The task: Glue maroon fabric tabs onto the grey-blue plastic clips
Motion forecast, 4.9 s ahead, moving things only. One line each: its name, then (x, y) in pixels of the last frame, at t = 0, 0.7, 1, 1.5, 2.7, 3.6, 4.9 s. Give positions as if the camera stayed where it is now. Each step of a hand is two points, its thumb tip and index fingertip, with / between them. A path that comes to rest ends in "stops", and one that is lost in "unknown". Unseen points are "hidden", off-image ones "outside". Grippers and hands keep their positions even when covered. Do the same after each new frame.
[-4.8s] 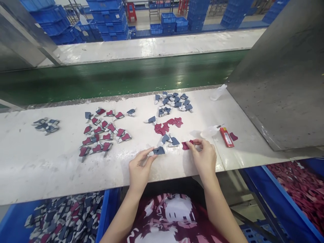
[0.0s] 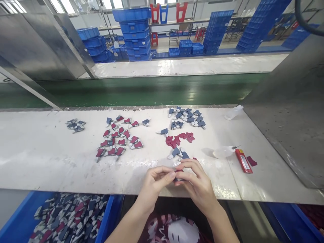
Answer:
grey-blue plastic clip: (178, 175) (128, 136) (135, 132) stops
maroon fabric tab: (178, 171) (128, 137) (131, 135) (135, 131) stops
grey-blue plastic clip: (145, 122) (145, 122) (145, 122) (151, 125) (174, 167) stops
translucent glue bottle: (223, 152) (223, 152) (223, 152) (227, 151) (198, 178) (201, 179) (191, 175)
left hand: (177, 172)/(178, 176) (132, 138)/(133, 137) (133, 119)/(145, 116) (147, 122)/(148, 123) (168, 171)/(167, 171) stops
right hand: (179, 176)/(175, 176) (209, 164)/(212, 159) (211, 157)/(214, 152) (207, 157)/(211, 148) (187, 174)/(189, 166) (191, 173)/(191, 168) (182, 170)/(181, 164)

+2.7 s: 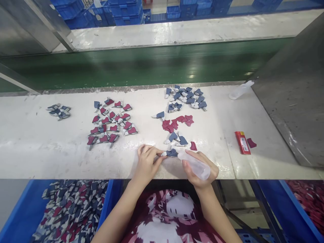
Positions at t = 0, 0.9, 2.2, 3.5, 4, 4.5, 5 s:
grey-blue plastic clip: (170, 153) (170, 154) (168, 154) (156, 143) (163, 144) (174, 152) (181, 154)
maroon fabric tab: (193, 146) (193, 146) (193, 146) (193, 146) (186, 149) (176, 154) (179, 154)
translucent glue bottle: (195, 165) (198, 166) (187, 162) (225, 143) stops
left hand: (164, 156)/(163, 156) (165, 156)/(162, 156) (165, 156)/(163, 157) (153, 142)/(151, 139) (162, 144)/(159, 139) (172, 153)/(170, 144) (180, 159)/(177, 148)
right hand: (183, 160)/(185, 152) (188, 158)/(187, 154) (178, 156)/(177, 150) (198, 155)/(208, 145) (209, 182)/(199, 178) (183, 157)/(184, 155) (185, 157)/(186, 157)

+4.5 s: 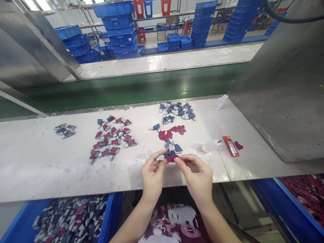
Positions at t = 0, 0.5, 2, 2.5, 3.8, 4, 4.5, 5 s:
grey-blue plastic clip: (169, 155) (173, 155) (176, 158) (174, 157) (173, 163) (176, 167) (174, 165) (173, 167)
maroon fabric tab: (172, 159) (175, 158) (177, 155) hidden (176, 160) (174, 164) (177, 162) (178, 169)
left hand: (168, 157)/(165, 150) (174, 162)/(171, 153) (177, 163)/(176, 157) (175, 162)/(172, 156) (174, 162)/(174, 157) (175, 165)/(177, 163) (175, 164)/(176, 160) (176, 165)/(176, 158)
right hand: (176, 159)/(178, 158) (179, 160)/(180, 160) (182, 159)/(176, 150) (179, 162)/(175, 148) (176, 166)/(174, 156) (179, 166)/(176, 163) (176, 166)/(182, 154) (181, 167)/(177, 175)

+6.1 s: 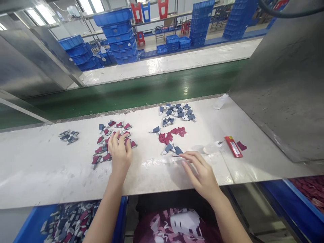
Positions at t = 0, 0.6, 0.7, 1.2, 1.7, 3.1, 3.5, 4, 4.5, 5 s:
grey-blue plastic clip: (155, 130) (157, 132) (158, 139) (155, 161) (169, 165) (173, 164) stops
translucent glue bottle: (213, 147) (213, 147) (213, 147) (213, 147) (220, 167) (199, 170) (202, 172) (194, 171) (191, 170) (196, 168)
left hand: (130, 140)/(131, 136) (153, 136)/(155, 137) (153, 140)/(155, 147) (153, 157)/(160, 156) (164, 164)/(170, 161) (170, 167)/(172, 164) stops
right hand: (185, 163)/(180, 156) (214, 157)/(212, 152) (213, 156)/(211, 151) (207, 154)/(207, 149) (203, 161)/(214, 153) (188, 165)/(190, 162) (191, 166)/(193, 165) (185, 168)/(187, 165) (182, 167)/(183, 162) (187, 164)/(187, 160)

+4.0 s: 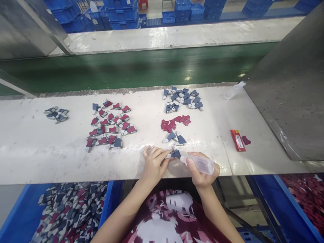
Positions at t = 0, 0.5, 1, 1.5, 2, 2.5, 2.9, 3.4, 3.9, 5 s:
grey-blue plastic clip: (174, 154) (174, 153) (174, 154) (174, 154) (167, 150) (162, 147) (165, 148) (165, 149) (166, 149) (171, 150)
maroon fabric tab: hidden hidden hidden hidden hidden hidden (185, 121) (179, 127) (183, 132) (171, 155)
translucent glue bottle: (198, 163) (196, 162) (200, 160) (227, 145) (223, 128) (218, 122) stops
left hand: (170, 156)/(173, 153) (169, 156)/(174, 153) (170, 156)/(173, 153) (169, 156)/(172, 153) (164, 152)/(166, 149) (159, 150)/(160, 144) (161, 150)/(163, 146) (163, 151)/(164, 146) (162, 151)/(163, 144) (167, 156)/(169, 147)
right hand: (188, 158)/(190, 156) (184, 157)/(186, 152) (189, 154)/(190, 151) (212, 141)/(222, 137) (216, 124)/(235, 118) (212, 122)/(246, 115) (190, 127)/(183, 118) (183, 128)/(180, 127) (183, 133)/(179, 130) (175, 150)/(177, 150)

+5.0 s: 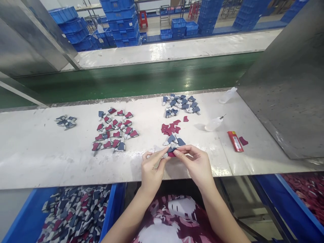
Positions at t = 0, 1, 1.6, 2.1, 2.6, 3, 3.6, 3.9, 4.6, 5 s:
grey-blue plastic clip: (171, 151) (174, 154) (176, 153) (173, 154) (171, 153) (174, 159) (176, 158) (174, 155) (143, 141) (130, 146)
maroon fabric tab: (172, 155) (180, 154) (176, 158) (175, 157) (174, 152) (175, 156) (179, 157) (177, 157) (146, 142) hidden
left hand: (167, 156)/(170, 148) (173, 158)/(172, 152) (175, 160)/(173, 151) (176, 158)/(171, 151) (169, 157)/(171, 150) (173, 157)/(176, 156) (176, 157)/(177, 154) (172, 156)/(173, 151) (142, 141)/(145, 138) (167, 146)/(164, 138)
right hand: (175, 150)/(176, 151) (180, 157)/(180, 148) (181, 157)/(178, 151) (178, 156)/(175, 151) (173, 158)/(173, 147) (175, 161)/(175, 157) (178, 160)/(184, 157) (172, 164)/(173, 150) (177, 157)/(173, 146) (205, 136)/(205, 132)

